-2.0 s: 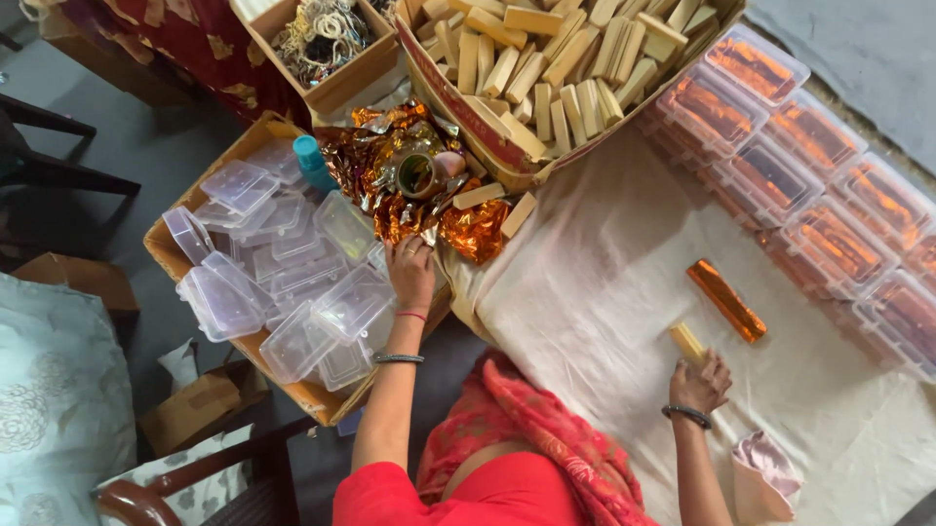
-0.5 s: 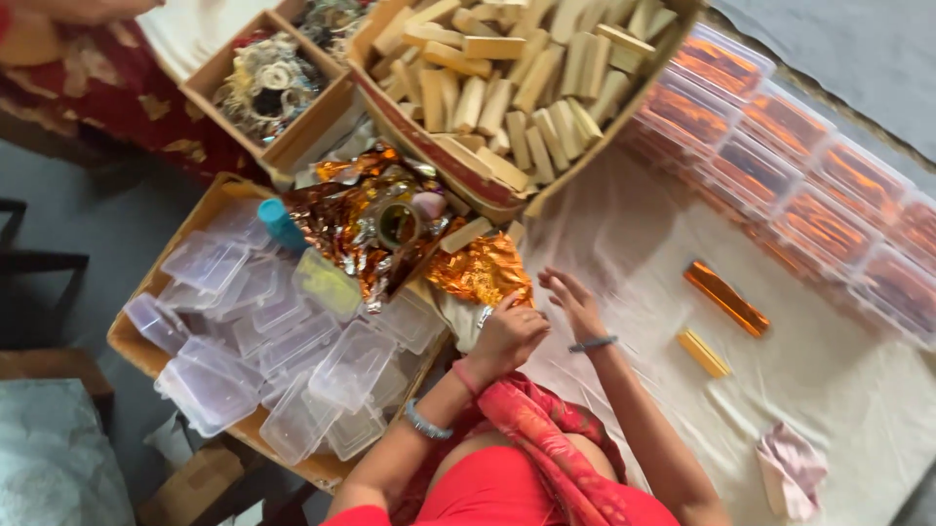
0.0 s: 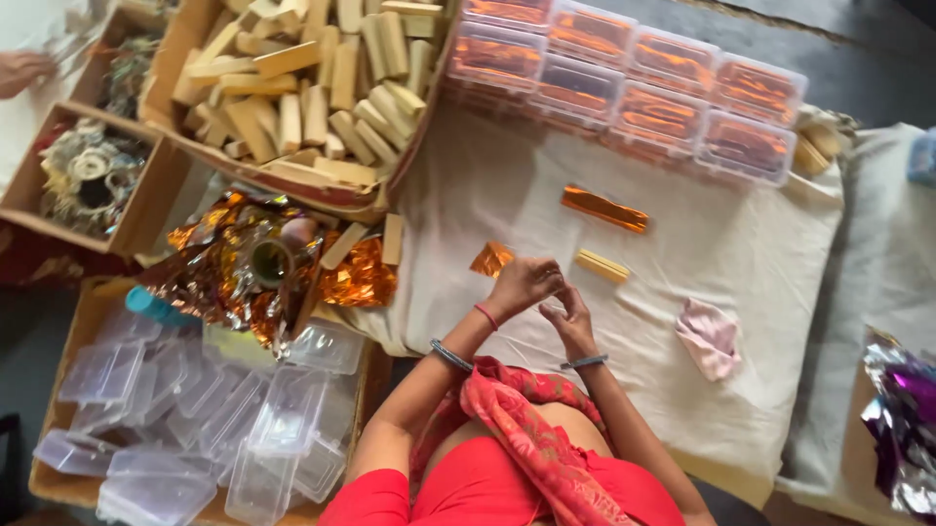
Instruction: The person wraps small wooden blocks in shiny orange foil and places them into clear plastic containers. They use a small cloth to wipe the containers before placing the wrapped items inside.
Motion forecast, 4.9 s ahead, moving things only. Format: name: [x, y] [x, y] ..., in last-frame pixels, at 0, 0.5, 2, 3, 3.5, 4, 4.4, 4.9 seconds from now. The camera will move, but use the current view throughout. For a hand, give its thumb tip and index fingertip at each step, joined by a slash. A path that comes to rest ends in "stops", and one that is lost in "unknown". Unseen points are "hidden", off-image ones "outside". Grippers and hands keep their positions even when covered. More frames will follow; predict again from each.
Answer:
orange and silver foil sheet: [497, 264] [531, 297] [559, 277] [554, 280] [542, 286] [542, 290] [553, 290] [538, 295]
small stack of wooden blocks: [603, 266] [603, 266] [603, 266] [603, 266] [603, 273] [650, 277] [657, 283] [657, 283]
left hand: [563, 280]/[557, 276] [579, 275]/[576, 270] [535, 248]/[537, 240] [555, 290]/[563, 266] [560, 329]/[558, 273] [564, 331]/[557, 274] [554, 335]/[546, 273] [560, 340]/[544, 281]
right hand: [543, 305]/[552, 278] [558, 294]/[574, 269] [592, 284]/[596, 271] [570, 300]/[588, 259] [598, 286]/[605, 262] [623, 292]/[634, 273] [575, 308]/[577, 281] [669, 322]/[691, 308]

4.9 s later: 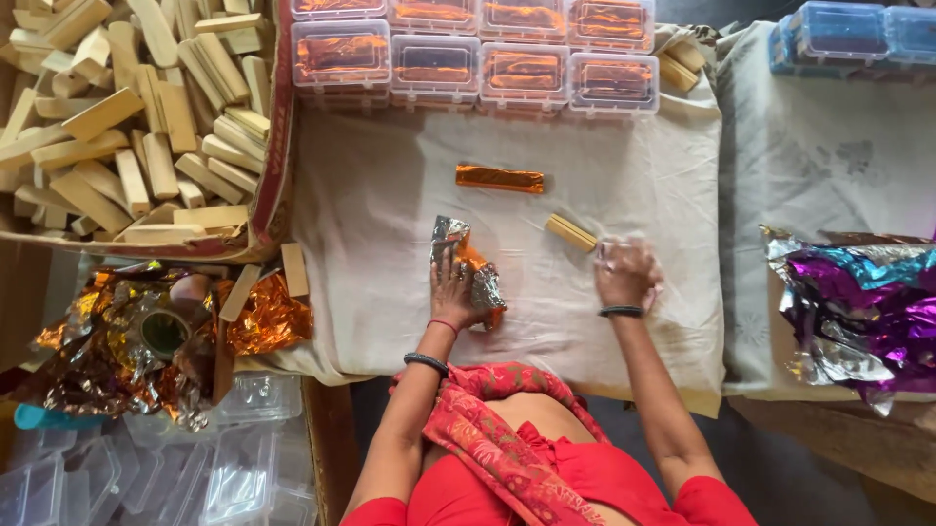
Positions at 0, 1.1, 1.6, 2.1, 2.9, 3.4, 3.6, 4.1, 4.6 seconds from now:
small pink cloth: [629, 272] [515, 240] [526, 228] [454, 286] [471, 248] [468, 235] [461, 229] [482, 250] [493, 254]
left hand: [500, 312]/[471, 257] [495, 309]/[486, 259] [505, 329]/[496, 275] [500, 324]/[489, 269] [488, 315]/[492, 275] [500, 337]/[499, 293] [499, 337]/[498, 293] [466, 232]/[462, 217] [478, 245]/[475, 227]
right hand: [597, 263]/[614, 244] [523, 249]/[526, 237] [534, 242]/[533, 226] [467, 288]/[457, 274] [485, 259]/[479, 236] [466, 257]/[451, 239] [463, 247]/[448, 225] [472, 272]/[460, 247] [488, 284]/[474, 260]

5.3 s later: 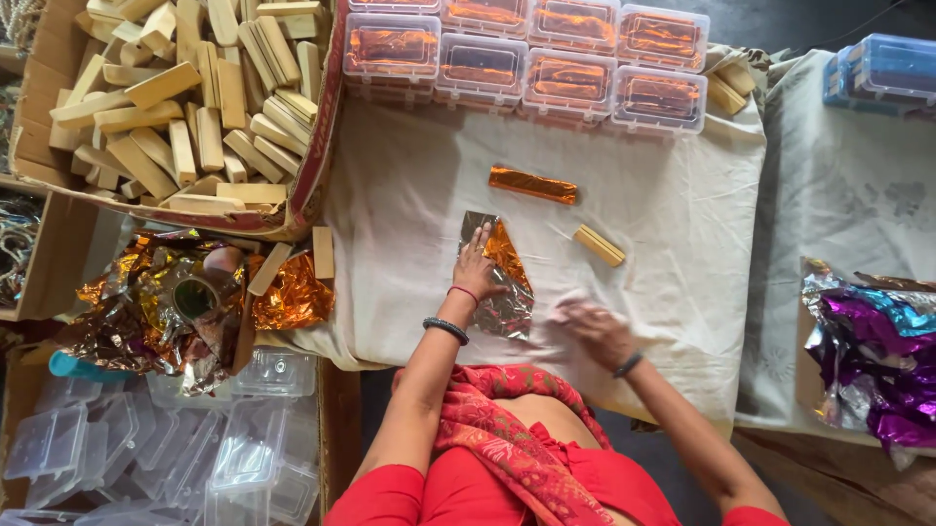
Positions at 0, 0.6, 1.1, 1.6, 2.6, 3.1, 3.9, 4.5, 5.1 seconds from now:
orange and silver foil sheet: [497, 276] [491, 274] [505, 269] [513, 272] stops
small stack of wooden blocks: [598, 245] [598, 245] [598, 245] [598, 245] [588, 255] [514, 271] [519, 239] stops
small pink cloth: [575, 308] [665, 325] stops
left hand: [509, 293]/[490, 272] [507, 289]/[493, 260] [516, 279]/[503, 236] [540, 308]/[536, 257] [542, 313]/[547, 260] [544, 302]/[546, 260] [535, 334]/[542, 294] stops
right hand: [580, 326]/[559, 317] [511, 289]/[513, 257] [537, 262]/[538, 255] [552, 244]/[564, 249] [587, 268]/[598, 256] [519, 285]/[524, 267] [526, 247]/[525, 232] stops

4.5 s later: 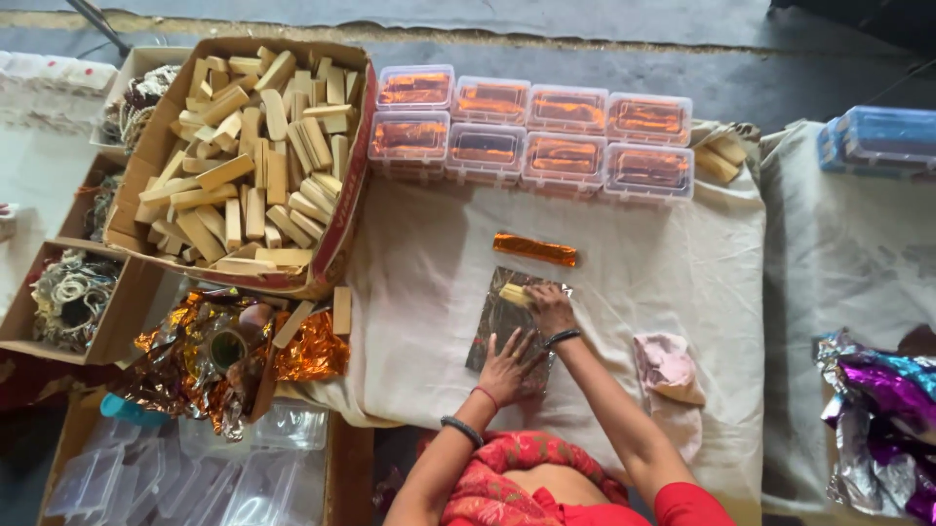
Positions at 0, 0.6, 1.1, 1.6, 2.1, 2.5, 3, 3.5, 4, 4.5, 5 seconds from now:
small stack of wooden blocks: [521, 297] [520, 297] [525, 300] [529, 297] [524, 297] [531, 301] [536, 303] [538, 307] hidden hidden hidden
left hand: [539, 388]/[547, 350] [538, 393]/[544, 347] [539, 397]/[546, 349] [496, 291]/[490, 260] [503, 285]/[496, 257] [507, 289]/[500, 259] [501, 287]/[502, 281] [528, 310]/[535, 278] [527, 300]/[527, 296] [520, 304]/[522, 301] [523, 324]/[519, 309]
right hand: [526, 303]/[525, 287] [529, 307]/[524, 289] [551, 293]/[561, 275] [556, 303]/[558, 297] [534, 308]/[534, 292] [542, 310]/[542, 299] [545, 313]/[550, 299] [548, 313]/[552, 301] [559, 311]/[559, 301] [554, 316]/[557, 309] [560, 304]/[566, 299]

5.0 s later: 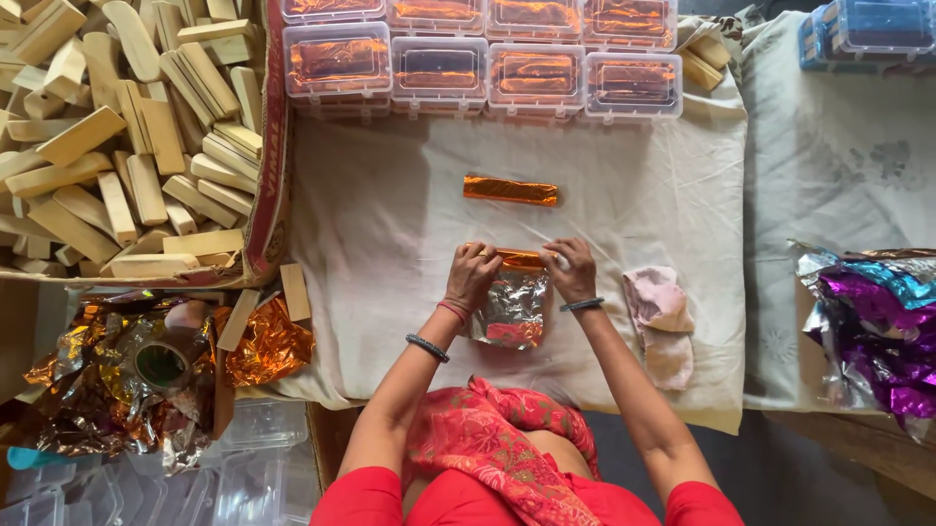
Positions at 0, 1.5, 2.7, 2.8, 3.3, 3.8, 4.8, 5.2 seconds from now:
left hand: [504, 279]/[497, 264] [491, 260]/[497, 250] [495, 270]/[495, 253] [490, 271]/[485, 249] [474, 253]/[471, 240] [502, 274]/[501, 258] [478, 282]/[479, 254] [457, 261]/[455, 251]
right hand: [541, 252]/[546, 244] [558, 273]/[559, 253] [526, 269]/[536, 258] [527, 272]/[534, 257] [526, 276]/[530, 257] [541, 275]/[539, 253] [525, 283]/[526, 278] [524, 284]/[525, 264]

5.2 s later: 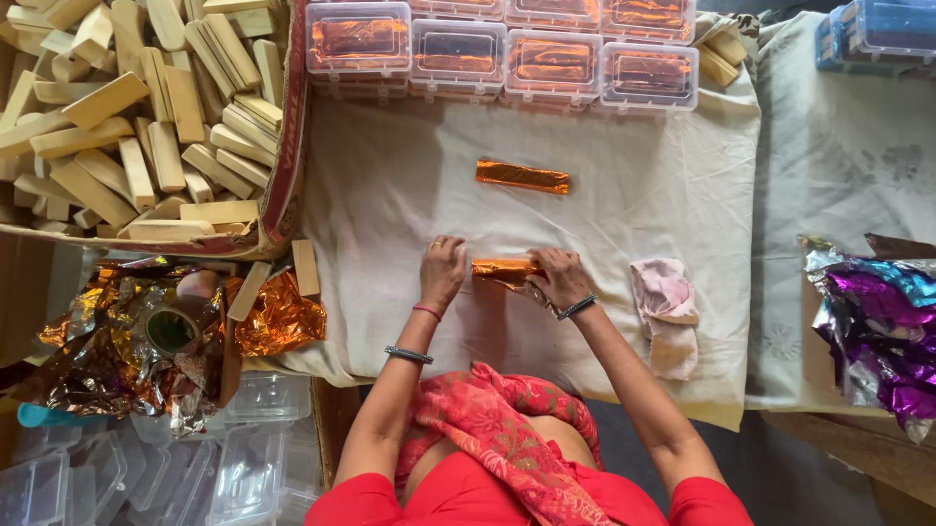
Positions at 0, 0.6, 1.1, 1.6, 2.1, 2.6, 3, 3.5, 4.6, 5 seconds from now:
orange and silver foil sheet: [512, 275] [518, 252] [515, 247] [524, 259] [515, 264] [516, 258] [518, 261] [507, 260] [518, 272] [516, 270]
left hand: [464, 250]/[463, 240] [507, 270]/[512, 243] [507, 259]/[507, 249] [504, 242]/[513, 232] [492, 254]/[493, 226] [503, 255]/[502, 227] [506, 265]/[508, 244] [472, 255]/[472, 231] [504, 275]/[500, 262] [491, 278]/[494, 263]
right hand: [529, 277]/[531, 256] [534, 250]/[536, 237] [533, 249]/[535, 236] [536, 249]/[535, 236] [529, 265]/[532, 247] [529, 266]/[530, 247] [530, 270]/[531, 254] [532, 271]/[531, 249] [531, 282]/[532, 266] [533, 285]/[537, 266]

